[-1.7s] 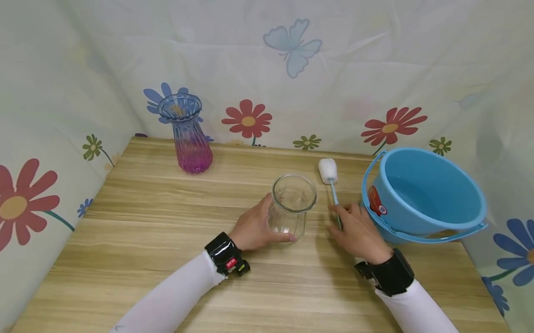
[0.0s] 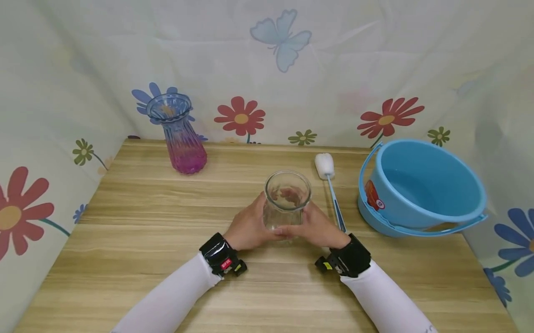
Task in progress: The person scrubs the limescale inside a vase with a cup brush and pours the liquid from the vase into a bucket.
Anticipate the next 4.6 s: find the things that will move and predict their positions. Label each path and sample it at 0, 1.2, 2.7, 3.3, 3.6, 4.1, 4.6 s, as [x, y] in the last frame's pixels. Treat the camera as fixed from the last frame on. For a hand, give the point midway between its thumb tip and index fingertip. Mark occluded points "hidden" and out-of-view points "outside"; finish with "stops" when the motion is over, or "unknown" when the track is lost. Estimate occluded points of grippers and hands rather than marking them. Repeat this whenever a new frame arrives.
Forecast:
clear glass vase: [285, 209] [285, 207] [334, 160] [354, 153] [355, 153] [368, 148] [376, 146]
left hand: [286, 209] [287, 210] [304, 177] [313, 165] [311, 161] [326, 150] [339, 143]
right hand: [282, 207] [282, 207] [335, 153] [353, 148] [353, 147] [369, 144] [379, 144]

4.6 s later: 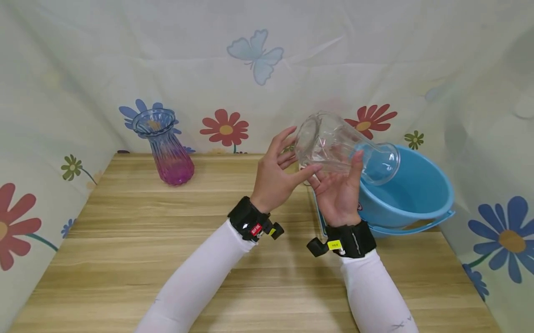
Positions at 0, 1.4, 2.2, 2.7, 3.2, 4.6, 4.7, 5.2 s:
clear glass vase: [344, 150] [357, 147] [352, 148] [316, 160] [281, 176] [263, 188] [262, 189] [243, 187]
left hand: [308, 148] [332, 139] [319, 143] [283, 165] [266, 190] [266, 196] [265, 197] [249, 194]
right hand: [348, 148] [361, 149] [356, 148] [317, 156] [282, 171] [261, 191] [260, 191] [257, 197]

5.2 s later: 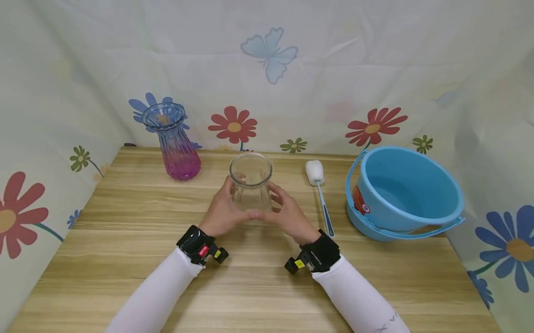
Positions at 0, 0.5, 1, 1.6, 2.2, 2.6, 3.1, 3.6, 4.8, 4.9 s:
clear glass vase: [251, 185] [228, 186] [202, 186] [172, 186] [144, 183] [133, 181] [127, 180] stops
left hand: [257, 192] [235, 192] [211, 192] [183, 191] [157, 189] [147, 187] [140, 183] [137, 182] [174, 193] [176, 188]
right hand: [264, 195] [247, 197] [224, 196] [198, 195] [176, 194] [166, 193] [161, 190] [160, 189] [191, 190] [194, 189]

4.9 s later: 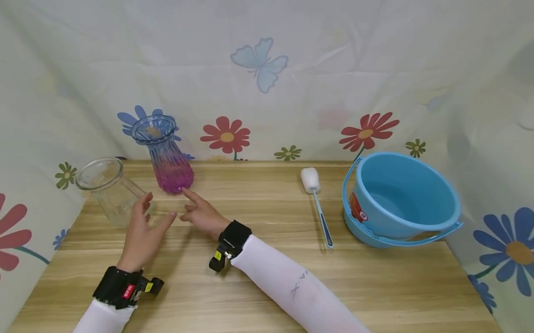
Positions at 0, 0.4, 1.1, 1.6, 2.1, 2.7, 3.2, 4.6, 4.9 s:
blue and purple glass vase: [166, 156] [166, 156] [166, 156] [166, 156] [170, 157] [190, 162] [220, 175] [271, 222] [270, 224]
left hand: [169, 201] [174, 180] [173, 157] [178, 155] [180, 156] [201, 161] [232, 176] [281, 225] [280, 228]
right hand: [187, 201] [194, 194] [192, 178] [192, 177] [193, 178] [212, 180] [227, 192] [269, 238] [267, 240]

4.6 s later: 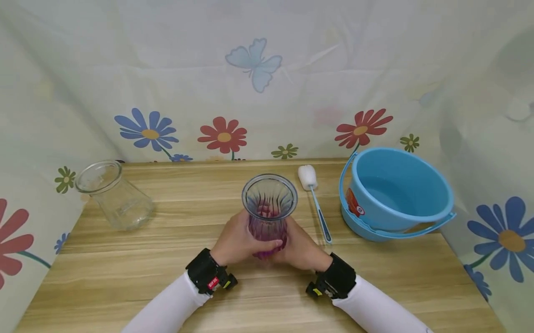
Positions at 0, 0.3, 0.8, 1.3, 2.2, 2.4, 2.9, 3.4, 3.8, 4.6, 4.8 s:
cup brush with white sponge head and blue handle: [315, 201] [315, 201] [315, 201] [315, 201] [316, 199] [317, 197] [322, 197] [328, 196] [336, 194] [357, 166] [359, 165]
right hand: [267, 235] [266, 237] [268, 235] [305, 221] [324, 215] [326, 208] [326, 201] [349, 191] [372, 190] [439, 173] [448, 171]

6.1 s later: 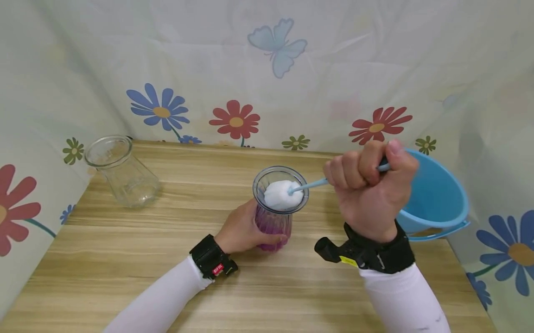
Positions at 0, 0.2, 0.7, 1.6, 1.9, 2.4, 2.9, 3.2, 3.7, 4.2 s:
cup brush with white sponge head and blue handle: [326, 181] [318, 183] [304, 184] [280, 198] [280, 198] [283, 196] [286, 194] [287, 190] [288, 185] [283, 194]
right hand: [382, 166] [371, 165] [340, 161] [281, 174] [283, 172] [290, 167] [295, 161] [296, 155] [301, 149] [289, 160]

